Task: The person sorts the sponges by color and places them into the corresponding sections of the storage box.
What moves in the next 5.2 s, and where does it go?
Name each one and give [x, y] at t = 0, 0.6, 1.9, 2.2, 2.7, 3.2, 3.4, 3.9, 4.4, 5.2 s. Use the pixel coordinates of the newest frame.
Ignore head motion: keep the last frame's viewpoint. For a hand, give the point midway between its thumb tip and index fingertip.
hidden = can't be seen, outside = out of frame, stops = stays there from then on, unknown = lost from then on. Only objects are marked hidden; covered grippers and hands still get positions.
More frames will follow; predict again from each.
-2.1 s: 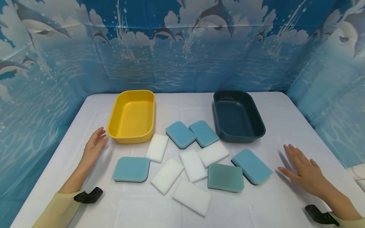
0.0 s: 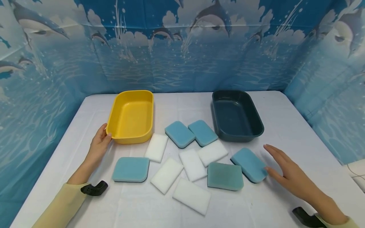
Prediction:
right hand: [268, 157] [255, 161] [234, 174] [225, 184] [214, 193] [204, 198] [201, 199] [199, 197] [198, 201] [199, 198]

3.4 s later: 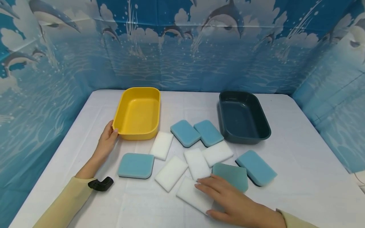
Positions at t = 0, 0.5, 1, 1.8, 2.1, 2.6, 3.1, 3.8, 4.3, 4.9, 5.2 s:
white rectangular sponge: [195, 196] [194, 195] [194, 196] [194, 194] [193, 188] [189, 177] [184, 162] [180, 147] [176, 141] [171, 131] [167, 127]
right hand: [206, 199] [203, 197] [202, 201] [204, 199] [203, 192] [201, 181] [196, 167] [193, 153] [189, 146] [184, 137] [181, 133]

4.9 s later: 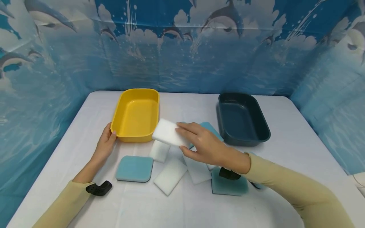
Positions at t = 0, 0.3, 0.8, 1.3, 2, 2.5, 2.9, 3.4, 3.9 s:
white rectangular sponge: [171, 133] [167, 130] [159, 124] [154, 116] [145, 113] [142, 108] [138, 105] [135, 110] [138, 113]
right hand: [184, 139] [181, 135] [173, 128] [166, 120] [156, 116] [152, 111] [148, 109] [145, 114] [148, 115]

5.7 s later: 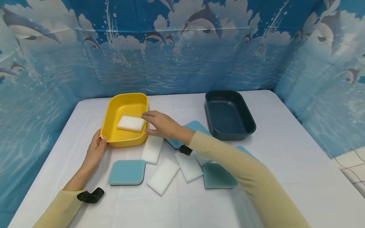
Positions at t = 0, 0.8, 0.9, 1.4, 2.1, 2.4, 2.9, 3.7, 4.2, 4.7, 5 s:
white rectangular sponge: [189, 166] [189, 166] [189, 166] [189, 166] [189, 166] [189, 165] [189, 165] [188, 161] [184, 157] [177, 149] [170, 144]
right hand: [148, 124] [166, 142] [170, 144] [186, 159] [191, 168] [191, 167] [191, 167] [191, 162] [187, 158] [180, 151] [173, 145]

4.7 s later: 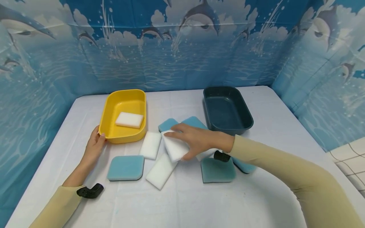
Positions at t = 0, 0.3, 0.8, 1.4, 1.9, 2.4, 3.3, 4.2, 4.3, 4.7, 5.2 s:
white rectangular sponge: [176, 146] [169, 140] [162, 135] [151, 126] [141, 125] [136, 124] [129, 117] [130, 124] stops
right hand: [179, 147] [172, 142] [165, 136] [154, 127] [145, 126] [139, 125] [132, 118] [136, 117] [136, 118] [138, 119] [142, 120]

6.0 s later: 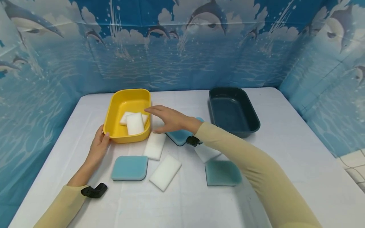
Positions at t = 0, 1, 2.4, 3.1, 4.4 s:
right hand: [154, 121] [168, 126] [194, 137] [204, 148] [212, 151]

